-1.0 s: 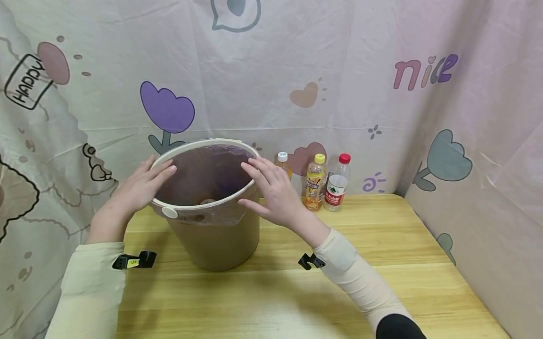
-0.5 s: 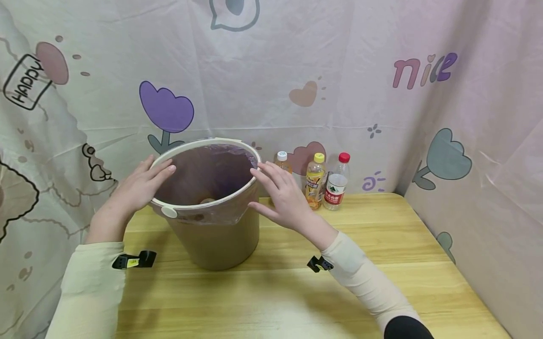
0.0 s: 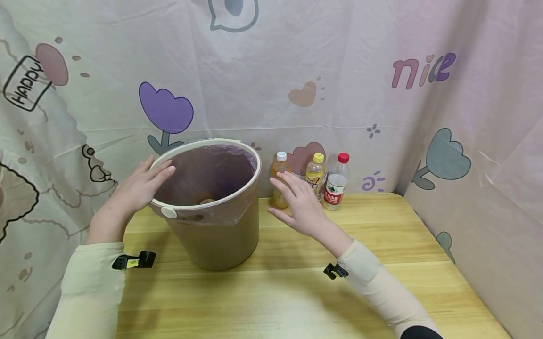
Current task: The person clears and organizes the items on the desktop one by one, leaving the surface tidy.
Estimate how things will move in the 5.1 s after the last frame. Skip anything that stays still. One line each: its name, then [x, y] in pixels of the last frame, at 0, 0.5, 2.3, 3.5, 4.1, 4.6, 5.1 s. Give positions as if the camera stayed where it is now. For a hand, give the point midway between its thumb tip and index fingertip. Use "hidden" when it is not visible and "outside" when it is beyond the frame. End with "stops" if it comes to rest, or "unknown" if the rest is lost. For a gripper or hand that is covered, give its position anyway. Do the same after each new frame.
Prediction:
right hand: [264, 196] [285, 199] [343, 185] [338, 167] [337, 167] [337, 172] [336, 178]

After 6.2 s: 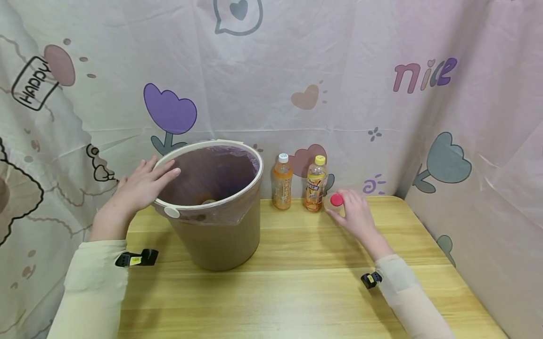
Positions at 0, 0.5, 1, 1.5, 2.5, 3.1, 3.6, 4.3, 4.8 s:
clear water bottle with red cap: [333, 201] [328, 204] [324, 204] [319, 200] [305, 177] [290, 164] [276, 164] [258, 167] [250, 164]
right hand: [328, 202] [323, 206] [317, 206] [313, 203] [303, 185] [291, 175] [277, 176] [259, 181] [251, 176]

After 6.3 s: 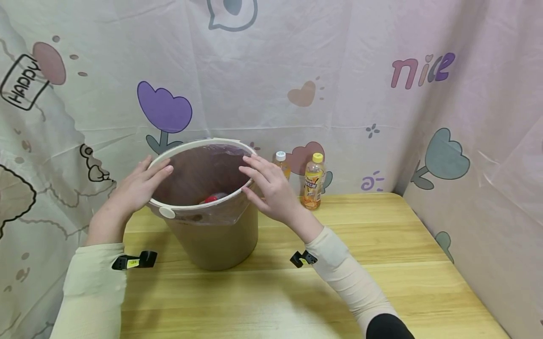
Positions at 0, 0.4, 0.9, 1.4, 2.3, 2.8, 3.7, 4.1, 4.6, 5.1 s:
right hand: [235, 179] [240, 181] [256, 186] [277, 195] [304, 188] [313, 180] [313, 166] [311, 165] [310, 167] [310, 170]

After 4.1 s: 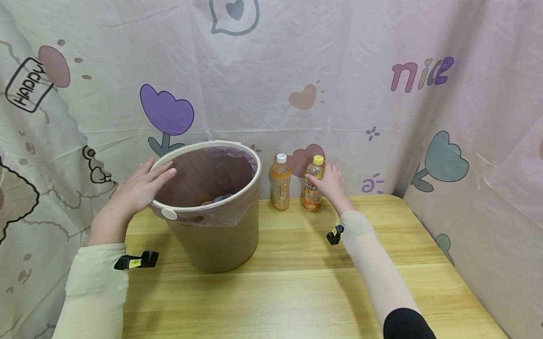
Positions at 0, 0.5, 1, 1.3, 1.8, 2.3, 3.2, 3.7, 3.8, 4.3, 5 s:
yellow-capped drink bottle: [313, 186] [313, 185] [313, 188] [312, 190] [312, 193] [309, 197] [304, 199] [305, 199] [305, 199] [306, 197] [303, 187]
right hand: [311, 167] [310, 169] [310, 173] [309, 176] [308, 184] [303, 192] [297, 201] [298, 201] [298, 201] [298, 200] [295, 196]

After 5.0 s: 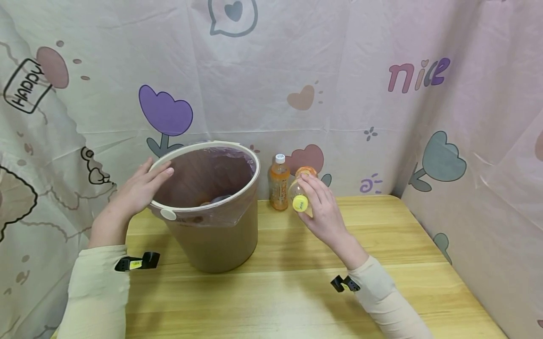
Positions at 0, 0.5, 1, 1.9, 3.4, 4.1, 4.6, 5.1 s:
yellow-capped drink bottle: [302, 186] [294, 182] [283, 176] [267, 170] [236, 169] [233, 171] [231, 173] [220, 172]
right hand: [294, 196] [287, 192] [277, 189] [261, 186] [234, 183] [229, 181] [220, 175] [203, 173]

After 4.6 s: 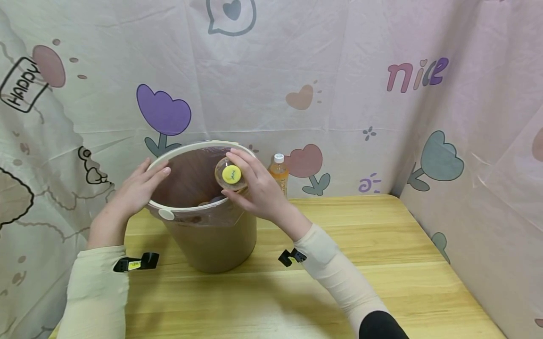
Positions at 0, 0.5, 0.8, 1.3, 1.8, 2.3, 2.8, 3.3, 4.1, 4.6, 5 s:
yellow-capped drink bottle: [229, 173] [218, 172] [216, 173] [219, 173] [207, 194] stops
right hand: [218, 175] [201, 173] [198, 172] [207, 170] [209, 168] [210, 169] [233, 166] [255, 168] [278, 168] [275, 166] [272, 167]

